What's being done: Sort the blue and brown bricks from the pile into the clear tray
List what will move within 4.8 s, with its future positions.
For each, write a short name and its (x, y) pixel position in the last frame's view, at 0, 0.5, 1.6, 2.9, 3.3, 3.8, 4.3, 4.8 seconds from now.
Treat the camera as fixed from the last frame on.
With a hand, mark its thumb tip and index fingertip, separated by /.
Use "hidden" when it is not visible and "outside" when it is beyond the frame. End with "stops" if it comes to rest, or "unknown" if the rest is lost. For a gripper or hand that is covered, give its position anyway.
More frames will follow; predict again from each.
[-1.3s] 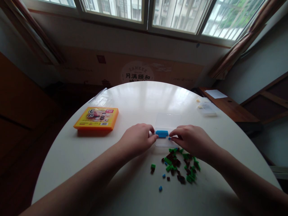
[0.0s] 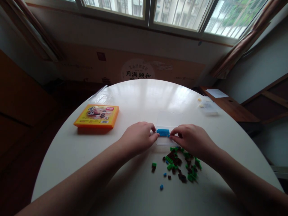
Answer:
small blue brick: (167, 162) (167, 162) (167, 162) (167, 162) (167, 162) (164, 161) (173, 135) (173, 136)
right hand: (172, 136)/(172, 138) (172, 137)/(171, 138) (171, 135)/(171, 138) (177, 164)/(174, 169) (171, 156)/(166, 159) (168, 159)/(166, 162) (175, 136)/(171, 136) (175, 136)/(173, 138)

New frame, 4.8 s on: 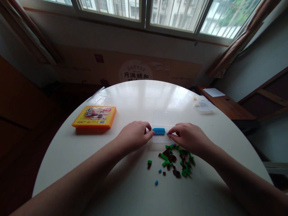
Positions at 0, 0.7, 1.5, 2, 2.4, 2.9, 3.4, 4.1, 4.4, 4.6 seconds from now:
left hand: (155, 133)/(151, 133) (155, 133)/(152, 133) (154, 133)/(151, 133) (154, 133)/(151, 133) (155, 133)/(151, 133) (155, 132)/(147, 134) (160, 156)/(148, 158) (147, 167)/(144, 169) (152, 167)/(146, 167) (153, 167)/(149, 166)
right hand: (171, 135)/(169, 136) (169, 134)/(167, 136) (169, 133)/(167, 135) (168, 134)/(167, 135) (171, 132)/(169, 133) (185, 153)/(178, 157) (185, 152)/(182, 157) (184, 159)/(181, 164) stops

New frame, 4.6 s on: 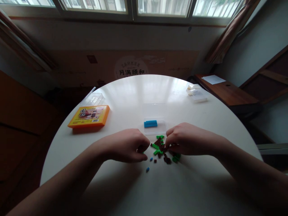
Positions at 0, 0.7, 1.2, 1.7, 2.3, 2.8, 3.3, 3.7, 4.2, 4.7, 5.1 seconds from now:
small blue brick: hidden (162, 124) (159, 125) (159, 125) (159, 125) (157, 123) stops
small blue brick: (148, 169) (148, 169) (148, 169) (148, 169) (148, 169) (148, 169) (148, 169) (148, 169) (148, 169) (148, 169) (155, 145)
left hand: (143, 157)/(138, 156) (145, 169)/(149, 171) (145, 168)/(145, 172) (146, 172)/(145, 177) (142, 123)/(140, 123) (146, 127)/(144, 123) (146, 127)/(144, 123) (146, 127)/(144, 122) (146, 127)/(144, 124) (146, 125)/(143, 122) (145, 125)/(142, 122)
right hand: (173, 147)/(171, 153) (164, 124)/(163, 126) (162, 124)/(161, 126) (166, 125)/(160, 126) (166, 126)/(160, 127) (164, 125)/(158, 125) (163, 124)/(158, 124) (163, 124)/(157, 124) (164, 124)/(158, 124) (159, 168)/(160, 174) (154, 172)/(161, 177)

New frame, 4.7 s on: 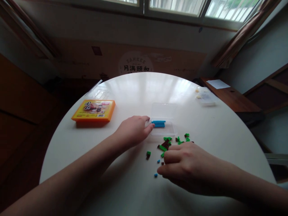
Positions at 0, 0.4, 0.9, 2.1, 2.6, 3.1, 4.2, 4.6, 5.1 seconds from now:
small blue brick: (156, 175) (164, 148) (171, 123) (165, 124) (164, 123) stops
right hand: (168, 171)/(168, 178) (161, 174)/(169, 180) (173, 124)/(171, 124) (170, 125)/(165, 124) stops

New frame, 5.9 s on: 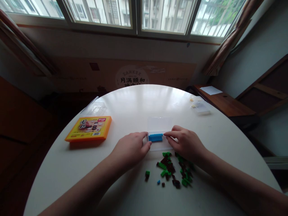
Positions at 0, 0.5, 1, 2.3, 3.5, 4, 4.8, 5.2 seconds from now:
left hand: (151, 142)/(149, 136) (151, 140)/(147, 134) (161, 181)/(170, 190) (162, 183)/(163, 190) (157, 184)/(158, 191) (155, 184)/(157, 191) (156, 182)/(157, 190) (156, 180)/(157, 187)
right hand: (168, 137)/(164, 136) (176, 162)/(170, 165) (191, 182)/(196, 197) unknown

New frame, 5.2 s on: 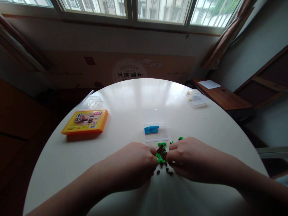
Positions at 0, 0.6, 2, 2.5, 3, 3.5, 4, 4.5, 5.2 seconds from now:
small blue brick: hidden (162, 128) (159, 129) (158, 128) (159, 128) (158, 129) (158, 128) (158, 124) (159, 142)
left hand: (149, 167)/(150, 174) (143, 138)/(143, 140) (142, 137)/(143, 139) (142, 137)/(143, 139) (143, 137)/(144, 139) (142, 137)/(144, 140) (143, 138)/(144, 140) (145, 137)/(147, 138) (162, 144)/(159, 146)
right hand: (173, 164)/(173, 168) (165, 130)/(163, 132) (163, 131)/(160, 132) (161, 130)/(159, 131) (163, 130)/(160, 131) (161, 130)/(159, 132) (161, 130)/(159, 132) (163, 129)/(159, 128) (164, 147)/(160, 144)

